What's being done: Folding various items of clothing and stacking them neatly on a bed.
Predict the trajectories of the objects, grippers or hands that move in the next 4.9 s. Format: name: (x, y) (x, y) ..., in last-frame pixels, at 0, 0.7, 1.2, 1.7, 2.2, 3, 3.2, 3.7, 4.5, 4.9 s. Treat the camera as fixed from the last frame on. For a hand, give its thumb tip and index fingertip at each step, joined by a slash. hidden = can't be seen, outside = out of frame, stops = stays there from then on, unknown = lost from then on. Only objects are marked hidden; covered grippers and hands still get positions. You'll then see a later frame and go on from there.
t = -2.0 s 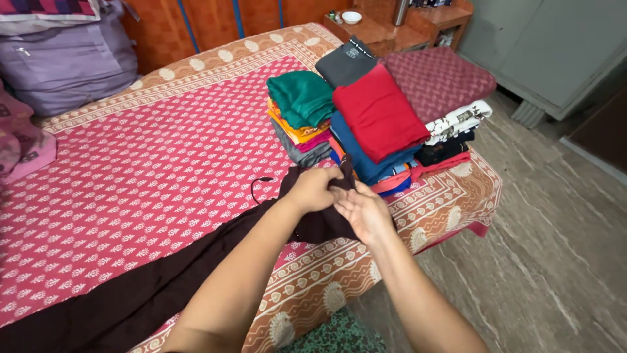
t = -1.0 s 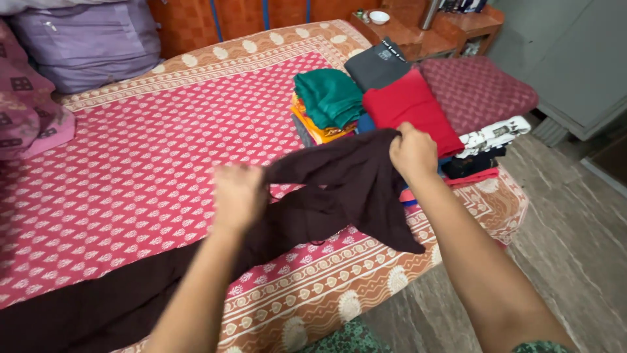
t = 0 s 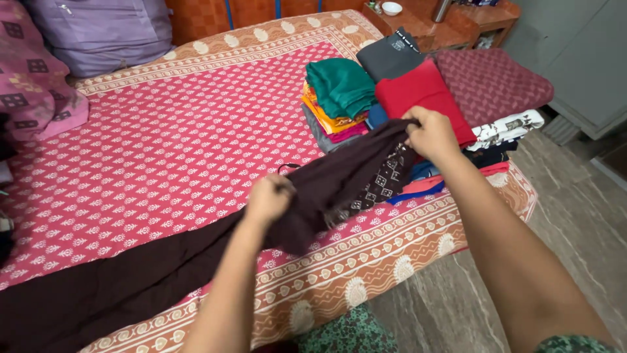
dark maroon embroidered kurta: (230, 240) (250, 225) (254, 220) (229, 250) (235, 247) (232, 254) (234, 255) (287, 269) (189, 285) (183, 281)
left hand: (292, 190)/(291, 186) (248, 144)/(248, 136) (245, 176)/(256, 169) (296, 208)/(298, 191) (291, 238)/(300, 224) (307, 279)/(296, 249) (308, 280)/(291, 240) (349, 298)/(340, 262) (275, 285)/(287, 286) (137, 265)/(123, 261)
right hand: (408, 127)/(403, 122) (394, 133)/(397, 125) (414, 130)/(403, 131) (427, 210)/(432, 216) (448, 211)/(453, 208) (418, 213)/(433, 212) (415, 207)/(432, 193) (464, 176)/(482, 150) (232, 240)/(230, 228) (273, 241)/(281, 243)

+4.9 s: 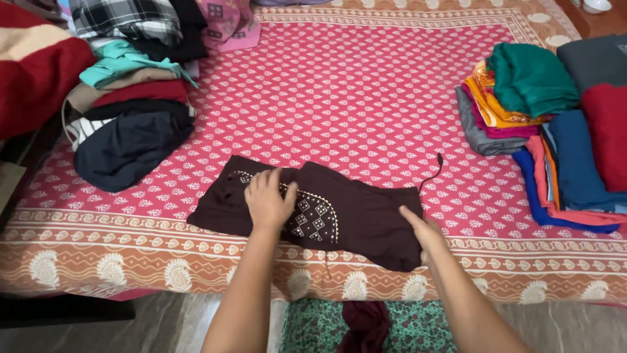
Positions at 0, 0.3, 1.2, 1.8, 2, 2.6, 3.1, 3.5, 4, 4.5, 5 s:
dark maroon embroidered kurta: (313, 211) (324, 221) (325, 236) (327, 225) (324, 226) (330, 233) (330, 235) (329, 231) (348, 226) (367, 242) (362, 246)
left hand: (288, 181)/(276, 173) (302, 224)/(285, 202) (326, 218)/(336, 188) (319, 210)/(329, 197) (325, 206)/(329, 195) (326, 201)/(318, 188) (304, 218)/(288, 192) (271, 199)/(235, 180) (263, 211)/(253, 210) (319, 222)/(308, 199) (383, 242)/(370, 211)
right hand: (402, 209)/(401, 214) (412, 227)/(420, 212) (404, 207)/(412, 207) (344, 195)/(341, 194) (341, 193)/(339, 201) (398, 230)/(407, 221) (390, 241)/(406, 215) (441, 237)/(463, 226) (445, 229)/(445, 218) (452, 229)/(455, 207) (425, 229)/(436, 209)

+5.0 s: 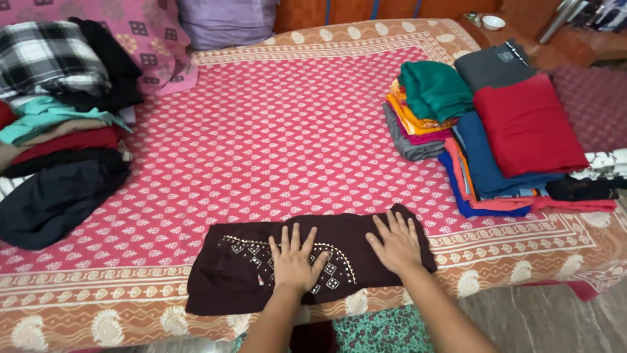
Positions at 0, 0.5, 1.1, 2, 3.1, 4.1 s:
dark maroon embroidered kurta: (312, 260) (305, 258) (304, 261) (308, 255) (316, 253) (326, 244)
left hand: (327, 253)/(313, 224) (323, 252)/(309, 224) (323, 251)/(308, 224) (322, 250)/(307, 221) (306, 266)/(320, 265) (349, 317)/(353, 313)
right hand: (368, 233)/(376, 213) (408, 245)/(415, 229) (426, 243)/(422, 238) (392, 180)/(397, 180) (291, 256)/(291, 247) (251, 266)/(275, 230)

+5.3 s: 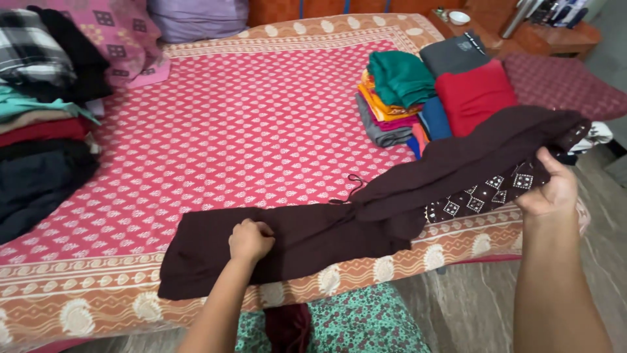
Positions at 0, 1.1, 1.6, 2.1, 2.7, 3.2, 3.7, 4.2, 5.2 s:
dark maroon embroidered kurta: (362, 216) (299, 238) (291, 247) (285, 243) (292, 227) (295, 237) (295, 233) (293, 234) (290, 239)
left hand: (270, 237)/(270, 234) (216, 217)/(247, 218) (268, 252)/(251, 230) (324, 272)/(342, 241) (336, 244)/(351, 208) (240, 218)/(244, 219) (203, 239)/(199, 229) (230, 221)/(217, 216) (306, 232)/(289, 208)
right hand: (540, 147)/(525, 133) (261, 241)/(261, 221) (372, 185)/(377, 179) (328, 181)/(330, 177) (321, 155)/(313, 154) (362, 205)/(366, 193) (358, 213)/(371, 193) (390, 202)/(395, 208) (325, 221)/(337, 199)

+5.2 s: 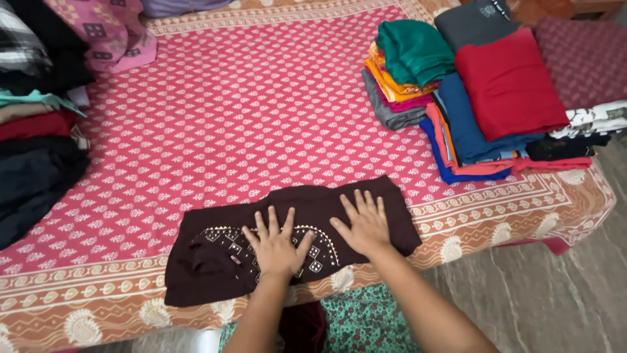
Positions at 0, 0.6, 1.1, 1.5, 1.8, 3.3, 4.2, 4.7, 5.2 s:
dark maroon embroidered kurta: (294, 240) (295, 233) (286, 240) (283, 238) (285, 240) (287, 245) (267, 243) (261, 242) (260, 244)
left hand: (312, 233)/(291, 207) (312, 229)/(283, 202) (392, 187)/(375, 180) (383, 181)/(374, 181) (387, 179)/(377, 179) (363, 221)/(347, 199) (297, 202)/(292, 210) (298, 222)/(292, 215) (309, 220)/(296, 200)
right hand: (332, 219)/(344, 194) (430, 205)/(428, 201) (405, 247)/(413, 237) (407, 264)/(420, 261) (408, 265)/(418, 257) (403, 210)/(417, 201) (303, 252)/(312, 213) (316, 221)/(311, 206) (291, 255)/(291, 207)

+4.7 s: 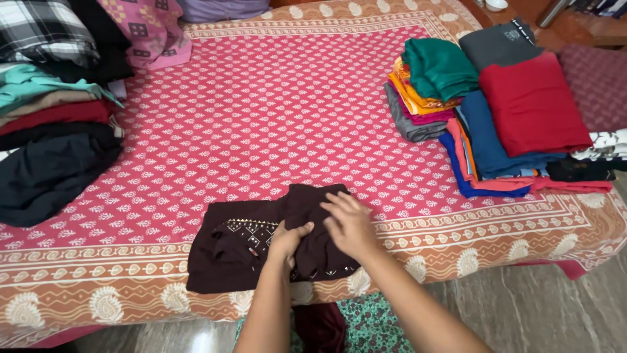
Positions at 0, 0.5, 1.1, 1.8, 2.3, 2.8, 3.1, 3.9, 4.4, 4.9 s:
dark maroon embroidered kurta: (274, 238) (274, 239) (278, 240) (324, 245) (306, 241) (294, 242) (297, 239) (296, 239) (323, 224) (331, 236)
left hand: (311, 222)/(305, 215) (323, 220)/(311, 200) (318, 219)/(303, 200) (329, 219)/(332, 203) (276, 222)/(297, 223) (278, 228)/(274, 226) (276, 230)/(264, 231) (271, 222)/(256, 237) (297, 225)/(293, 222) (308, 236)/(285, 232)
right hand: (329, 221)/(326, 206) (302, 252)/(305, 206) (355, 228)/(356, 226) (358, 235)/(361, 221) (288, 255)/(320, 217) (285, 243)/(285, 221) (271, 260)/(272, 214) (320, 221)/(328, 211) (335, 223)/(346, 205) (317, 241)/(319, 213)

